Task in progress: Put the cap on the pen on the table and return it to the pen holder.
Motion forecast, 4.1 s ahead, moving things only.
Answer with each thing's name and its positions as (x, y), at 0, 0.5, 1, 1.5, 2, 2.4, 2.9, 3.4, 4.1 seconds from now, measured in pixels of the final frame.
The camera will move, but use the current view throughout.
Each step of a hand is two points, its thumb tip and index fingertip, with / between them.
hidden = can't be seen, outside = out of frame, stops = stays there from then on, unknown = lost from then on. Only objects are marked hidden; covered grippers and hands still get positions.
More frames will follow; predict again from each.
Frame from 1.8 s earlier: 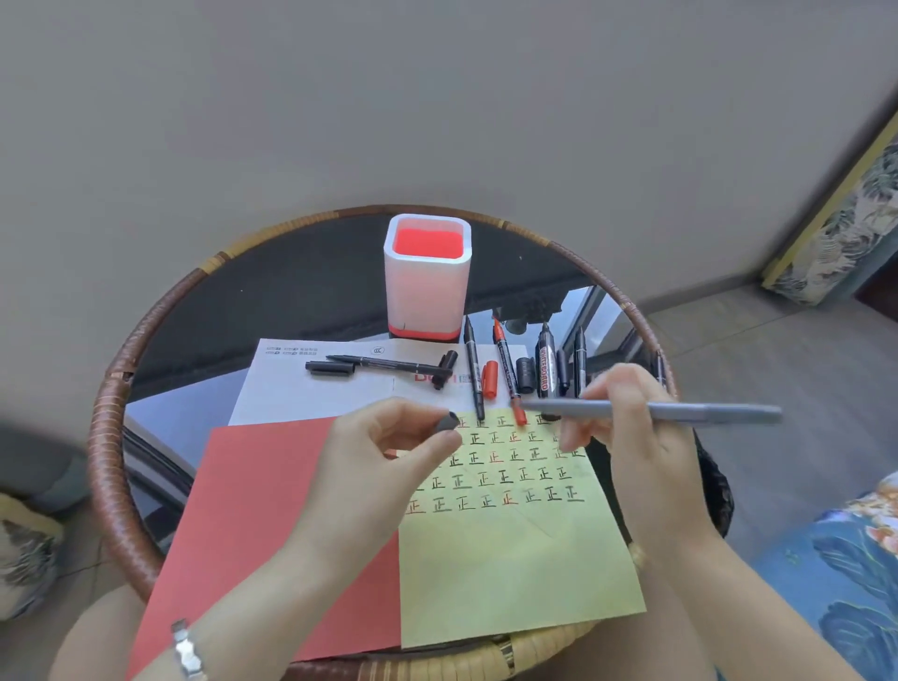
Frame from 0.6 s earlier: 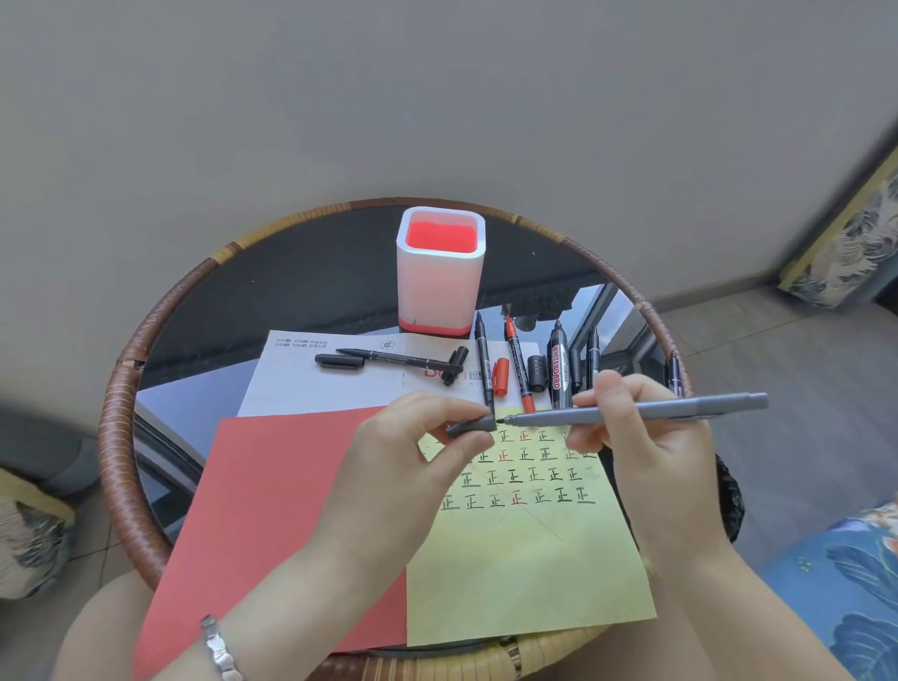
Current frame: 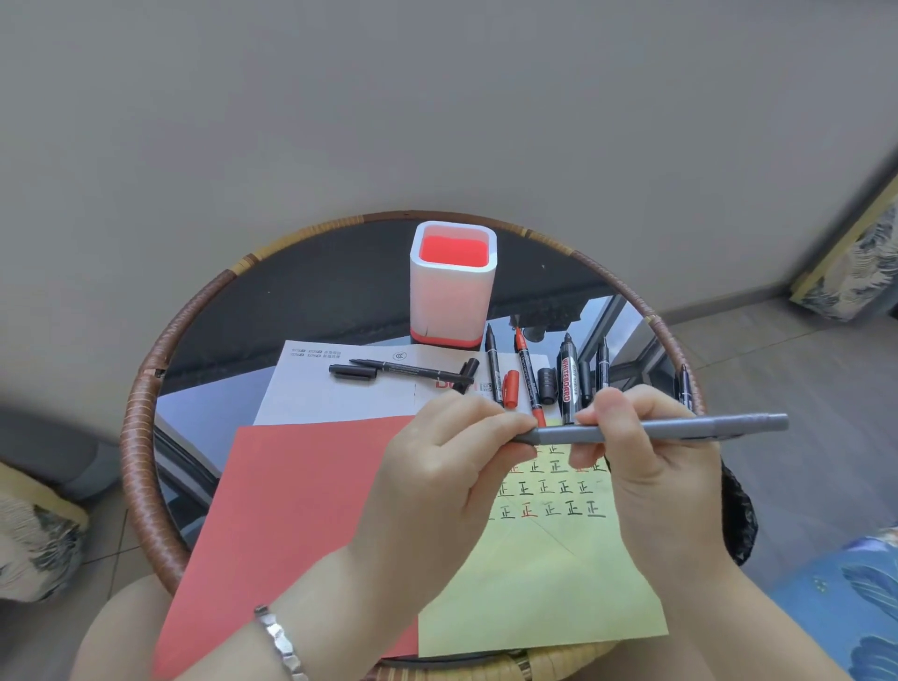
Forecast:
grey pen: (657, 430) (579, 336) (483, 229) (486, 255) stops
grey pen cap: (525, 437) (485, 351) hidden hidden hidden hidden hidden hidden hidden
slim black marker: (683, 390) (683, 390) (689, 406) (692, 416) (693, 399) (651, 380) (592, 406) (576, 445) (570, 406)
slim black marker cap: hidden hidden hidden hidden (631, 382) (489, 331) (460, 374) (500, 435) (527, 374)
left hand: (525, 429)/(530, 410) (499, 345)/(508, 343) (444, 349)/(461, 341) (622, 388)/(624, 358) (655, 388)/(652, 356) (475, 315)/(516, 328) (445, 361)/(482, 357) (503, 443)/(528, 418) (541, 388)/(551, 375)
right hand: (596, 391)/(577, 430) (568, 310)/(556, 341) (468, 218)/(468, 229) (682, 400)/(698, 386) (686, 409)/(687, 374) (640, 395)/(636, 388) (586, 425)/(581, 403) (568, 455)/(567, 437) (569, 423)/(566, 420)

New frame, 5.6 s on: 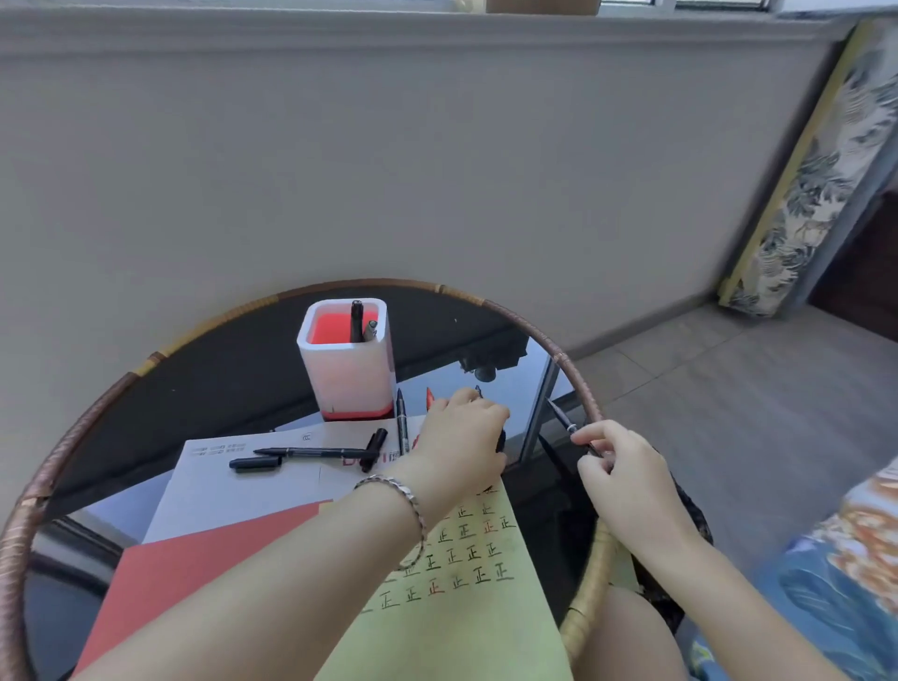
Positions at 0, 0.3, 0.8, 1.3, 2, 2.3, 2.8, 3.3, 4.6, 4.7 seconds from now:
slim black marker: (577, 433) (582, 439) (532, 454) (468, 488) (473, 517) (467, 520) (425, 489) (256, 321) (373, 307) (373, 307)
slim black marker cap: hidden hidden (401, 450) (351, 486) (364, 506) (382, 511) (394, 482) (208, 316) hidden hidden
thick black marker: (460, 439) (460, 439) (460, 439) (460, 439) (460, 439) (460, 439) (460, 439) (460, 439) (543, 451) (528, 455)
thick black marker cap: (437, 444) (437, 444) (437, 444) (437, 444) (437, 444) (437, 444) (437, 444) (437, 444) (416, 418) (378, 421)
left hand: (504, 439)/(505, 406) (499, 428)/(512, 393) (397, 423)/(399, 428) (362, 479)/(369, 463) (383, 506)/(393, 500) (402, 514)/(412, 512) (397, 489)/(401, 466) (239, 317)/(217, 303) (403, 388)/(429, 401) (354, 382)/(386, 423)
right hand: (590, 456)/(566, 436) (586, 460)/(565, 438) (536, 472)/(521, 462) (471, 499)/(450, 490) (470, 531)/(441, 520) (433, 545)/(425, 526) (401, 555)/(405, 499) (445, 431)/(448, 403) (528, 467)/(531, 440) (513, 469)/(517, 449)

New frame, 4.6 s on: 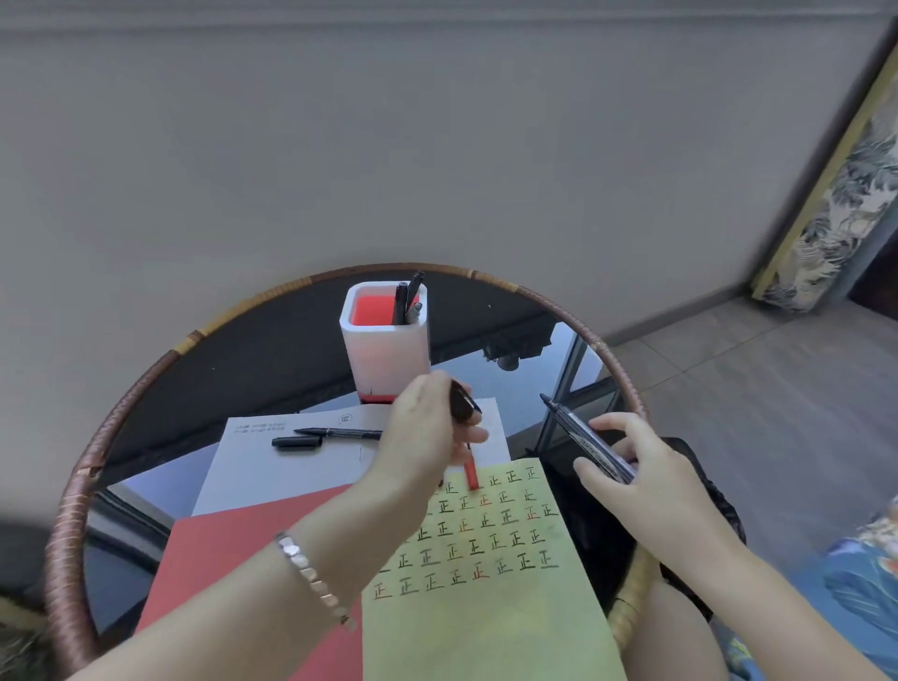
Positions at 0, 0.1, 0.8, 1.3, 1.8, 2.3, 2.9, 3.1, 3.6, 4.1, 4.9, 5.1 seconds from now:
thick black marker: (589, 441) (575, 444) (490, 500) (499, 510) (509, 504) (495, 460) hidden hidden hidden hidden hidden hidden
thick black marker cap: (462, 403) (428, 405) (397, 468) (407, 494) (420, 490) (455, 421) hidden hidden hidden hidden hidden hidden
red marker: (467, 456) (467, 456) (467, 456) (467, 456) (467, 456) (467, 456) (467, 456) (467, 456) (454, 426) (540, 411) (472, 475) (462, 475)
red marker cap: (452, 441) (452, 441) (452, 441) (452, 441) (452, 441) (452, 441) (452, 441) (452, 441) (452, 441) (426, 443) (369, 445) (372, 446)
left hand: (448, 373)/(474, 387) (402, 365)/(434, 407) (382, 448)/(397, 453) (410, 476)/(420, 502) (433, 471)/(429, 512) (476, 408)/(472, 433) (534, 429)/(545, 436) (459, 421)/(470, 423) (364, 435)/(376, 433) (452, 434)/(459, 412) (361, 423)/(379, 437) (365, 424)/(381, 436)
right hand: (573, 456)/(577, 430) (558, 458)/(564, 438) (481, 528)/(468, 491) (490, 526)/(469, 499) (460, 525)/(466, 490) (477, 473)/(479, 461) (713, 422)/(721, 409) (624, 413)/(617, 404) (464, 454)/(463, 416) (556, 434)/(542, 398) (488, 494)/(480, 485) (481, 497)/(470, 487)

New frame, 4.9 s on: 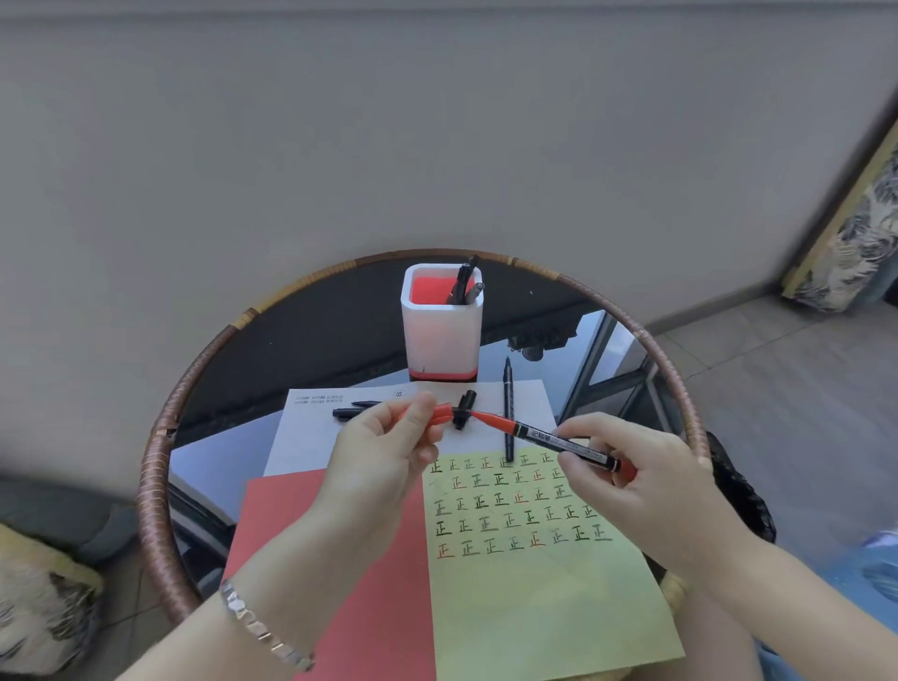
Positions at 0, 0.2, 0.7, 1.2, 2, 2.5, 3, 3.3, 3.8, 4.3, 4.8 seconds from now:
red marker: (550, 440) (544, 438) (553, 439) (539, 427) (444, 290) stops
red marker cap: (436, 414) (439, 414) (472, 414) (468, 404) hidden hidden hidden hidden hidden hidden hidden
slim black marker: (508, 410) (508, 410) (508, 410) (508, 410) (560, 389) (573, 419) (592, 406) (574, 422) (548, 450) (543, 449) (467, 412)
slim black marker cap: (464, 409) (464, 409) (464, 409) (464, 409) (464, 409) (479, 404) (471, 371) (447, 410) (443, 429) (457, 424) (420, 388)
left hand: (433, 392)/(448, 407) (437, 392)/(450, 405) (491, 405)/(484, 394) (485, 388)/(479, 381) (425, 305)/(422, 259) (479, 396)/(474, 377) (467, 376)/(485, 362) (443, 404)/(456, 392) (440, 421)/(451, 415) (463, 414)/(468, 413) (428, 385)/(435, 369)
right hand: (555, 461)/(548, 453) (552, 463)/(538, 454) (538, 451)/(532, 436) (542, 432)/(523, 436) (569, 415)/(557, 381) (582, 427)/(568, 414) (588, 414)/(585, 419) (565, 428)/(569, 422) (540, 454)/(539, 448) (534, 453)/(537, 446) (479, 433)/(490, 439)

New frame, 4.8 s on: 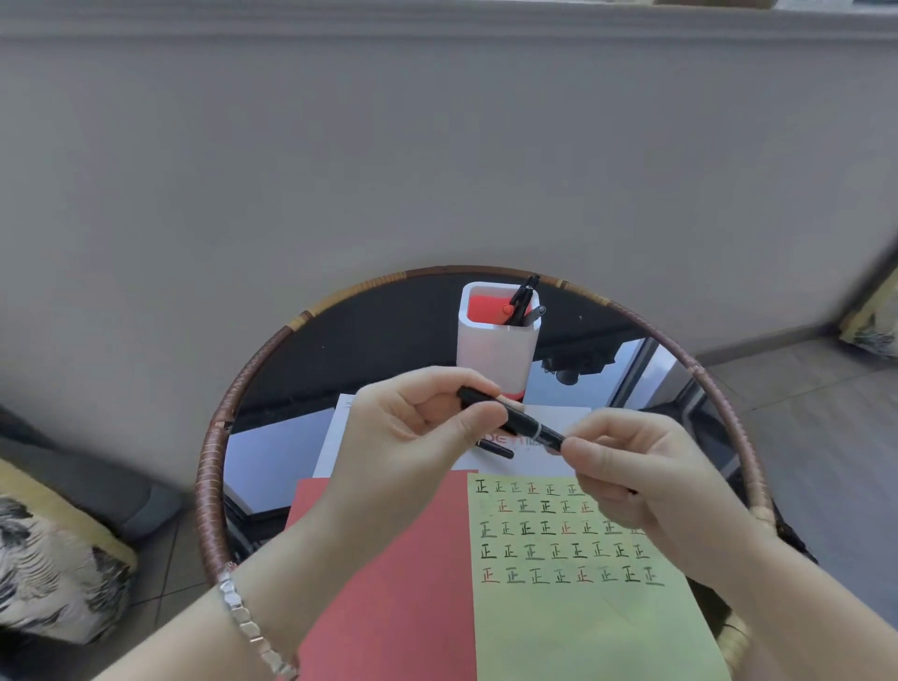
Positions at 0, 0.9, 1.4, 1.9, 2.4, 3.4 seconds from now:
slim black marker: (554, 441) (503, 302) (515, 298) stops
slim black marker: (488, 447) (530, 424) (563, 455) (596, 445) (596, 467) (587, 447)
slim black marker cap: (409, 426) (409, 426) (411, 433) (462, 422) (472, 447) (501, 433)
left hand: (504, 408)/(510, 392) (497, 290)/(490, 269) (397, 428)/(420, 419) (464, 419)/(479, 409) (476, 440)/(492, 427) (522, 433)/(520, 412)
right hand: (559, 463)/(560, 468) (557, 431)/(535, 425) (571, 466)/(560, 446) (593, 462)/(594, 459) (594, 485)/(592, 458) (572, 460)/(567, 451)

